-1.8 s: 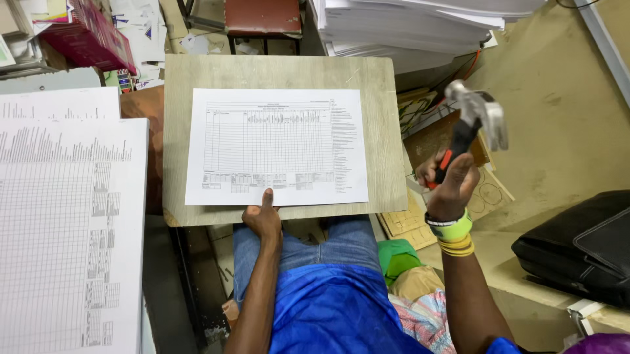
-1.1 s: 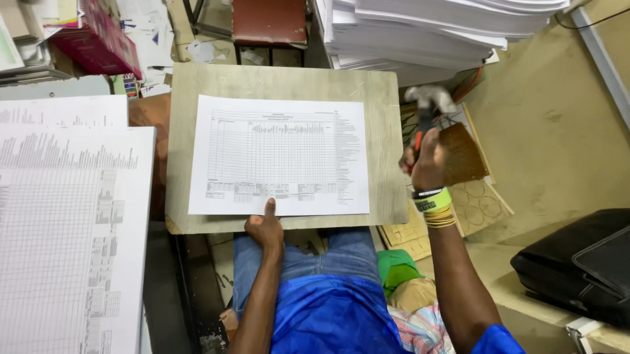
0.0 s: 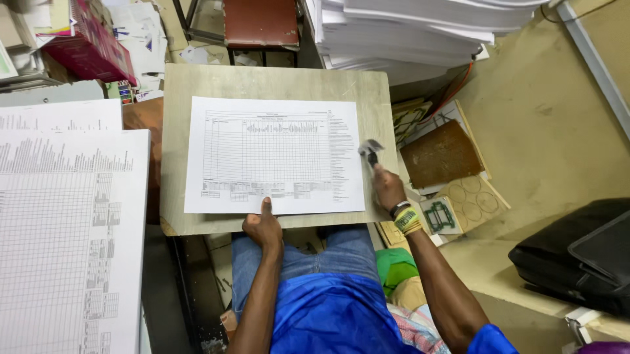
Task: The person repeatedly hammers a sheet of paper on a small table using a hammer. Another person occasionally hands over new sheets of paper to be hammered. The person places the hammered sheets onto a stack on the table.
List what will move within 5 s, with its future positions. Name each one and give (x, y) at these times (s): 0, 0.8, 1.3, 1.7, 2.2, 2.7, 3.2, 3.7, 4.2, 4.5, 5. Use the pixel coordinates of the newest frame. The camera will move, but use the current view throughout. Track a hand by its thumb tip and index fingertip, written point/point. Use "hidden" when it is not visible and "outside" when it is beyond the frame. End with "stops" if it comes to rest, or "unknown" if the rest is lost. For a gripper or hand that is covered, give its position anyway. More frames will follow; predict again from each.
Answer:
claw hammer with black and orange handle: (374, 162) (385, 188) (397, 176) (385, 179) (393, 179) (425, 210) (428, 195) (434, 213) (413, 210) (407, 201) (482, 146)
white printed form sheet: (275, 156) (288, 139) (146, 83) (94, 178) stops
white printed form sheet: hidden hidden outside outside outside outside outside (298, 159) (286, 183) (285, 182) (301, 147)
left hand: (268, 204)/(271, 214) (276, 187)/(274, 192) (172, 184)/(162, 177) (138, 255)/(155, 237) (290, 149)/(298, 154) outside outside (241, 85)/(238, 82) (265, 207)/(261, 247) (247, 222)/(249, 220) (285, 182)/(288, 195)
right hand: (376, 165)/(373, 180) (392, 191)/(387, 214) (404, 178)/(389, 194) (391, 180)/(378, 197) (395, 182)/(383, 197) (420, 215)/(413, 231) (422, 201)/(414, 216) (428, 217)/(420, 232) (407, 216)/(401, 229) (400, 208)/(396, 223) (492, 164)/(451, 166)

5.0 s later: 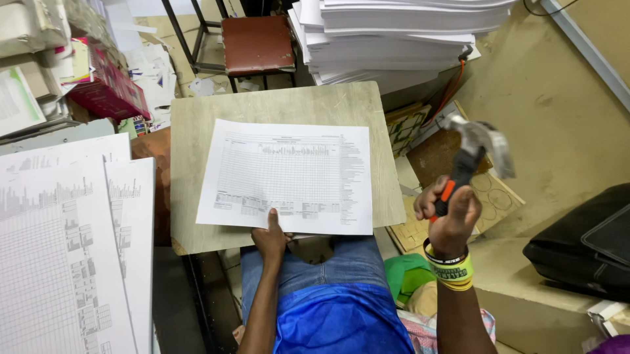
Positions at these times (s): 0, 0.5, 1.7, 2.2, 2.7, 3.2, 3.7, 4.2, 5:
claw hammer with black and orange handle: (463, 168) (429, 168) (378, 205) (417, 193) (401, 223) (380, 170) (359, 151) (356, 116) (355, 126)
white printed form sheet: (287, 177) (283, 176) (266, 172) (264, 172) (268, 171) (267, 176) stops
left hand: (276, 213)/(282, 225) (273, 219)/(281, 231) (264, 213)/(284, 232) (263, 213)/(283, 232) (265, 210)/(285, 228) (263, 215)/(278, 234) stops
right hand: (475, 188)/(435, 190) (437, 184)/(408, 187) (386, 208)/(377, 226) (428, 206)/(402, 215) (402, 222)/(379, 225) (374, 180)/(367, 186) (367, 148)/(360, 168) (364, 118)/(359, 140) (363, 124)/(357, 146)

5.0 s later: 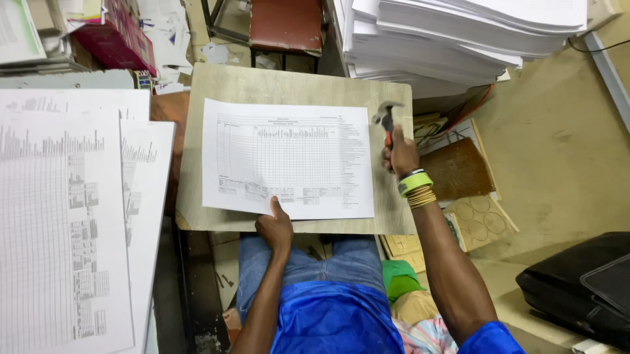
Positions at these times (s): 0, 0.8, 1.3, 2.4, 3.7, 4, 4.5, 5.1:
claw hammer with black and orange handle: (388, 126) (380, 129) (379, 175) (430, 228) (399, 146) (383, 132) (376, 140) (409, 171)
white printed form sheet: (288, 160) (289, 160) (286, 159) (285, 160) (290, 160) (286, 158) (292, 161) (65, 207)
left hand: (277, 199)/(282, 218) (276, 198)/(281, 217) (276, 199)/(282, 214) (276, 201)/(280, 217) (277, 197)/(283, 217) (275, 198)/(280, 217) (282, 198)/(281, 202) (127, 274)/(137, 256)
right hand: (397, 126)/(385, 147) (391, 125)/(380, 150) (382, 185)/(378, 186) (410, 253)/(414, 234) (409, 150)/(401, 173) (386, 136)/(380, 154) (384, 141)/(376, 163) (416, 173)/(402, 188)

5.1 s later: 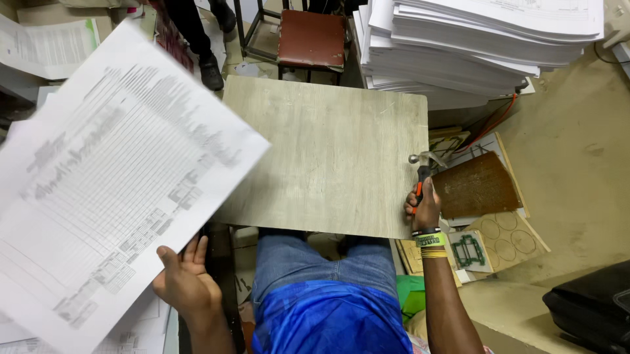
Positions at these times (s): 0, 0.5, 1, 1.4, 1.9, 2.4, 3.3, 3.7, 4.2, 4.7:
claw hammer with black and orange handle: (423, 175) (425, 185) (429, 221) (437, 217) (446, 218) (462, 242) (439, 203) (468, 241) (398, 229) (438, 221)
white printed form sheet: (113, 192) (166, 154) stops
white printed form sheet: (502, 12) (502, 12) outside outside (498, 3) (307, 198) (305, 176) (310, 157) stops
left hand: (159, 245)/(168, 235) (267, 174)/(277, 177) (430, 40)/outside (393, 7)/outside outside (244, 144)/(239, 155) (323, 207)/(306, 209) (317, 196)/(321, 217) stops
right hand: (430, 177)/(416, 192) (427, 189)/(414, 203) (428, 227)/(416, 240) (432, 223)/(424, 238) (442, 226)/(429, 237) (457, 246)/(444, 254) (441, 212)/(421, 218) (468, 259)/(440, 240) (404, 233)/(394, 253) (449, 234)/(421, 247)

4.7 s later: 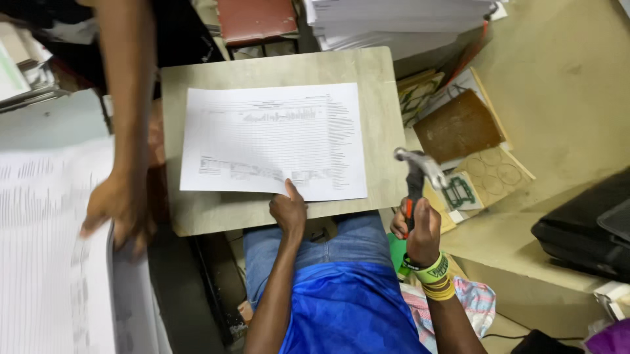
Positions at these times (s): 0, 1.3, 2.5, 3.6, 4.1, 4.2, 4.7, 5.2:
claw hammer with black and orange handle: (414, 185) (387, 148) (377, 114) (379, 114) (378, 114) (397, 103) (401, 166) (403, 223)
right hand: (427, 197)/(402, 214) (399, 154)/(385, 174) (385, 114)/(377, 134) (383, 114)/(377, 132) (387, 116)/(378, 139) (411, 106)/(391, 131) (412, 180)/(385, 179) (405, 220)/(386, 228)

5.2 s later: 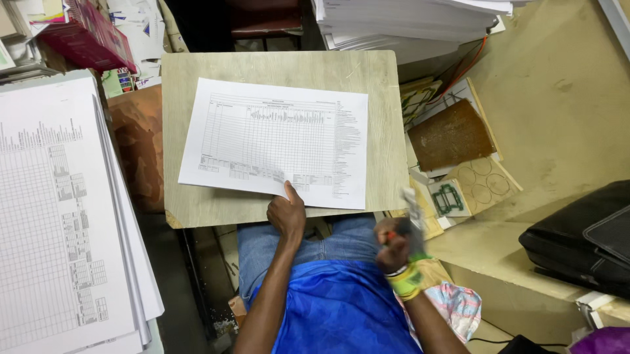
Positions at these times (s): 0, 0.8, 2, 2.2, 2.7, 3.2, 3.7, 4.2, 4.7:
claw hammer with black and orange handle: (404, 224) (378, 159) (380, 139) (387, 148) (396, 155) (400, 153) (431, 175) (426, 187) (438, 183)
white printed form sheet: (278, 144) (279, 141) outside (30, 277) (91, 252) (17, 325) (17, 325) hidden hidden
left hand: (289, 184)/(294, 207) (292, 183)/(294, 204) (95, 285)/(130, 275) (133, 265)/(150, 260) (163, 246)/(172, 231) (122, 292)/(135, 262) outside outside outside
right hand: (406, 221)/(385, 229) (379, 173)/(373, 188) (384, 140)/(373, 158) (389, 149)/(380, 167) (395, 157)/(390, 175) (396, 156)/(394, 173) (422, 184)/(419, 200) (417, 197)/(413, 208) (428, 190)/(423, 205)

